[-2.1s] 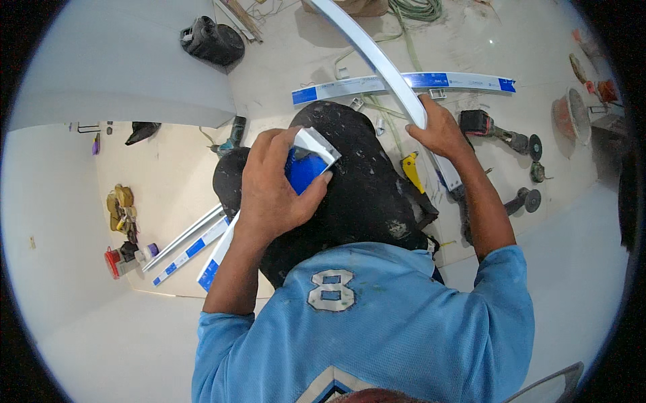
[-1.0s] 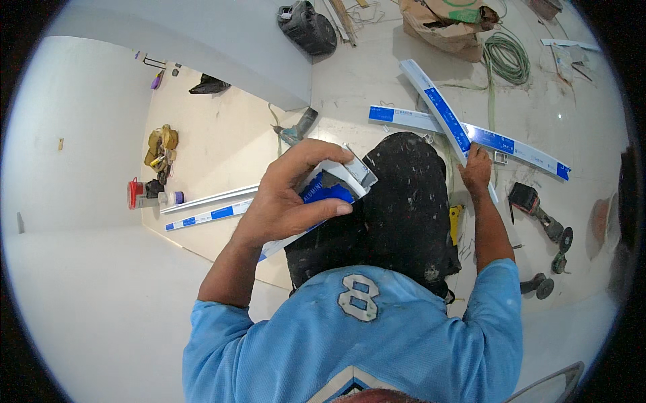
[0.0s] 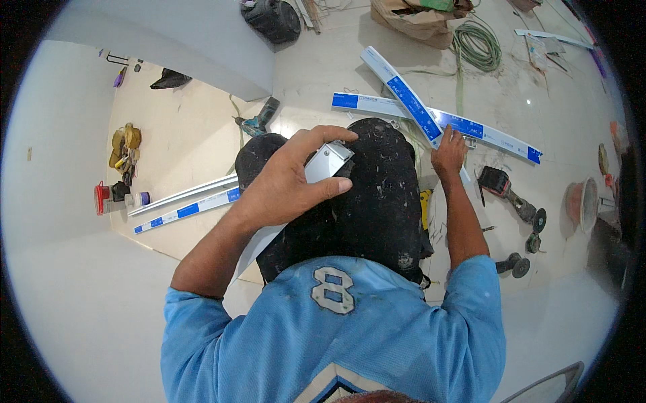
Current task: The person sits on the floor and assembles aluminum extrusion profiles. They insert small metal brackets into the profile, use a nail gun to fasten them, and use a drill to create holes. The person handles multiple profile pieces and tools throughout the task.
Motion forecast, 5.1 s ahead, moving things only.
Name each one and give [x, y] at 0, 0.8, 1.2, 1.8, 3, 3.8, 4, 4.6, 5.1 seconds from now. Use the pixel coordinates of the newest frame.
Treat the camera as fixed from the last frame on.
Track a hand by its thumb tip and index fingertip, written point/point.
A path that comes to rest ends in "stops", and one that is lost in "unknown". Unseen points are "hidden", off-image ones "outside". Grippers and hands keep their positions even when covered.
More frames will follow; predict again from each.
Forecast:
long white aluminum profile with blue film and end bracket: [313, 176] [276, 187] [261, 176] [255, 174] [268, 164] [245, 177] [249, 174] [272, 204] [291, 209]
black and silver cordless impact driver: [462, 252] [462, 252] [462, 252] [462, 252] [462, 252] [468, 246] [464, 247] [485, 242] [463, 263]
left hand: [343, 185]/[350, 139] [280, 164]/[308, 127] [246, 125]/[279, 117] [250, 112]/[272, 116] [285, 97]/[303, 93] [241, 113]/[267, 88] [254, 117]/[289, 80] [343, 180]/[350, 115] [355, 175]/[367, 126]
right hand: [436, 149]/[451, 125] [430, 227]/[442, 214] [414, 230]/[426, 221] [425, 225]/[428, 220] [428, 223]/[429, 219] [448, 243]/[464, 239] [454, 251]/[469, 246] [471, 237]/[484, 233] [438, 260]/[459, 224]

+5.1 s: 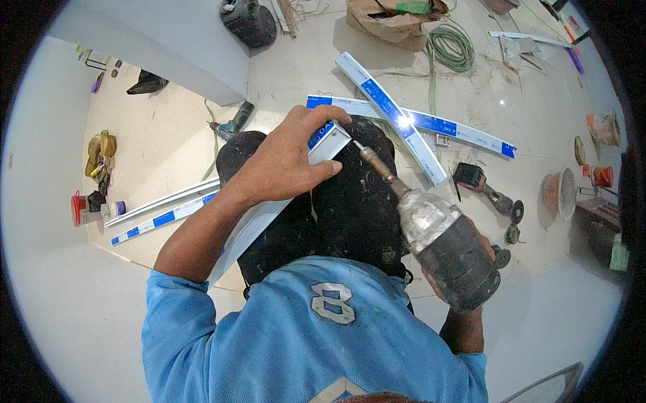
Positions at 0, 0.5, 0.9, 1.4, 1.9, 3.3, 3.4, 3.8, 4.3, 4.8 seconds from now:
black and silver cordless impact driver: [446, 247] [418, 246] [415, 236] [414, 235] [414, 235] [407, 237] [407, 237] [396, 241] [379, 247] [377, 248]
left hand: [331, 171]/[341, 122] [327, 169]/[347, 140] stops
right hand: [419, 251]/[437, 214] [395, 267]/[416, 208] [390, 255]/[414, 200] [388, 255]/[412, 198] [390, 254]/[413, 197] [390, 243]/[403, 188] [389, 243]/[404, 186] [386, 246]/[403, 187] [396, 238]/[399, 193] [384, 240]/[399, 195]

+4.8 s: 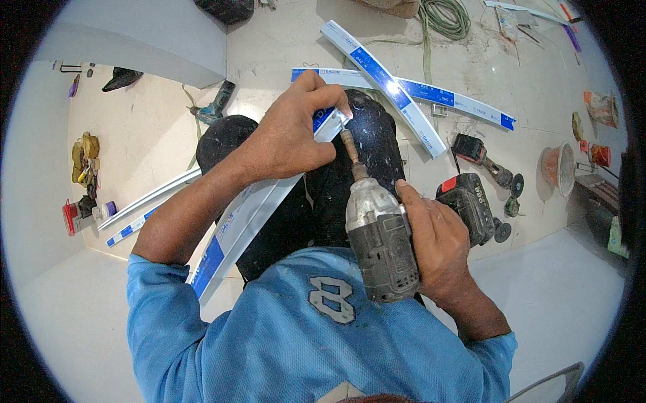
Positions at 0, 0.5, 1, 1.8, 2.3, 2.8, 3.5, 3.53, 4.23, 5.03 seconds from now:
black and silver cordless impact driver: [382, 238] [384, 236] [382, 238] [386, 235] [391, 229] [407, 217] [442, 208] [442, 207] [444, 199] [432, 200]
right hand: [389, 230]/[405, 181] [402, 228]/[406, 177] [389, 232]/[403, 181] [398, 230]/[406, 177] [405, 223]/[409, 167] [401, 223]/[413, 148] [406, 226]/[425, 144] [406, 225]/[425, 143] [415, 216]/[437, 164] [408, 220]/[425, 134]

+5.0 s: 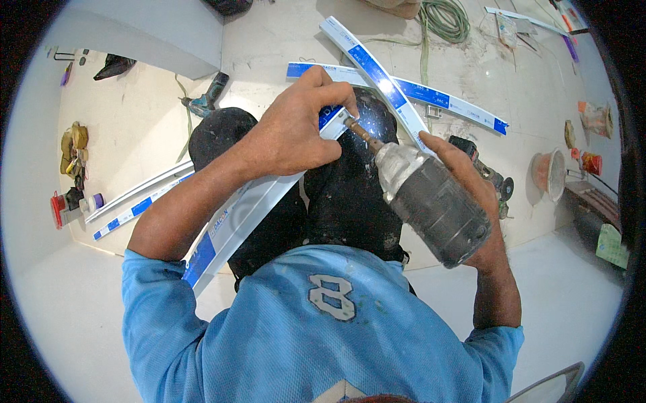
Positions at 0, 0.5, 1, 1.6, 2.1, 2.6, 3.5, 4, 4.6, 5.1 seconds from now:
long white aluminum profile with blue film and end bracket: [258, 195] [258, 196] [257, 196] [257, 196] [250, 178] [236, 181] [312, 207] [302, 195] [297, 202] [295, 201]
black and silver cordless impact driver: [432, 201] [441, 187] [455, 186] [452, 204] [516, 222] [445, 216] [457, 220] stops
small silver rivet: hidden hidden hidden hidden hidden hidden hidden [419, 158] [399, 153] [394, 150]
left hand: [324, 142]/[340, 115] [321, 141]/[341, 117] [321, 140]/[341, 115] [320, 142]/[340, 114] [306, 145]/[322, 105] [279, 148]/[293, 101] [326, 195]/[352, 144] [357, 184]/[383, 147] [366, 174]/[393, 142] [363, 172]/[389, 141]
right hand: [407, 221]/[427, 136] [411, 218]/[429, 152] [418, 211]/[432, 165] [408, 225]/[426, 166] [442, 216]/[472, 176] [431, 219]/[448, 205] [399, 197]/[403, 197] [417, 164]/[419, 160] [399, 165]/[406, 154] [392, 163]/[402, 152]

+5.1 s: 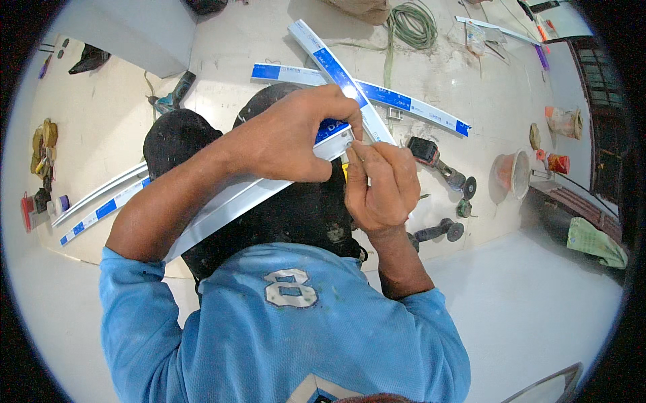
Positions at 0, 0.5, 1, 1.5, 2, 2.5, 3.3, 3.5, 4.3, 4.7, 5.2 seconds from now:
long white aluminum profile with blue film and end bracket: [252, 193] [250, 198] [251, 197] [261, 184] [263, 172] [266, 176] [261, 187] [257, 187] [241, 187] [241, 186] [249, 186]
small silver rivet: [351, 142] [352, 142] [353, 133] [463, 139] hidden hidden [378, 145] [367, 144] [358, 118] [353, 104] [373, 143]
left hand: [320, 165]/[347, 134] [319, 163]/[345, 131] [323, 156]/[345, 122] [306, 146]/[333, 117] [293, 150]/[321, 106] [294, 152]/[320, 110] [311, 163]/[332, 127] [305, 162]/[331, 125] [274, 177]/[303, 128] [293, 169]/[318, 128] [299, 159]/[322, 120]
right hand: [349, 156]/[359, 143] [349, 153]/[358, 143] [353, 148]/[361, 135] [418, 137]/[420, 134] [363, 190]/[367, 195] [361, 205]/[360, 207] [382, 151]/[379, 147] [367, 143]/[365, 144] [323, 118]/[325, 117] [353, 106]/[351, 103] [372, 146]/[372, 145]

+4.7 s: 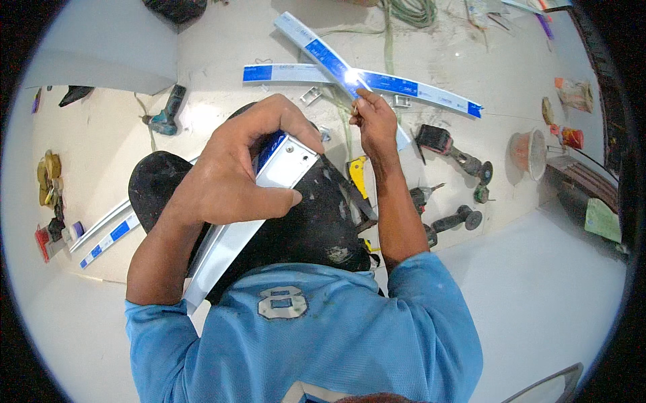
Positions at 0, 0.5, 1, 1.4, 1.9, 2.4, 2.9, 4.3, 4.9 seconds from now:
long white aluminum profile with blue film and end bracket: [234, 230] [242, 228] [224, 238] [221, 234] [219, 230] [228, 221] [245, 219] [248, 222] [254, 229]
small silver rivet: [356, 98] [382, 139] hidden hidden hidden hidden hidden [350, 159] [350, 154]
left hand: [290, 201]/[312, 151] [294, 191]/[317, 141] [247, 214]/[260, 151] [246, 218]/[252, 154] [242, 216]/[249, 154] [248, 214]/[246, 149] [256, 208]/[253, 135] [310, 180]/[332, 134] [319, 176]/[338, 137]
right hand: [357, 101]/[355, 97] [381, 141]/[381, 140] [364, 138]/[368, 133] [329, 138]/[336, 130] [369, 125]/[372, 116] [394, 153]/[395, 150] [353, 209]/[355, 198] [365, 158]/[366, 141] [356, 160]/[363, 152]

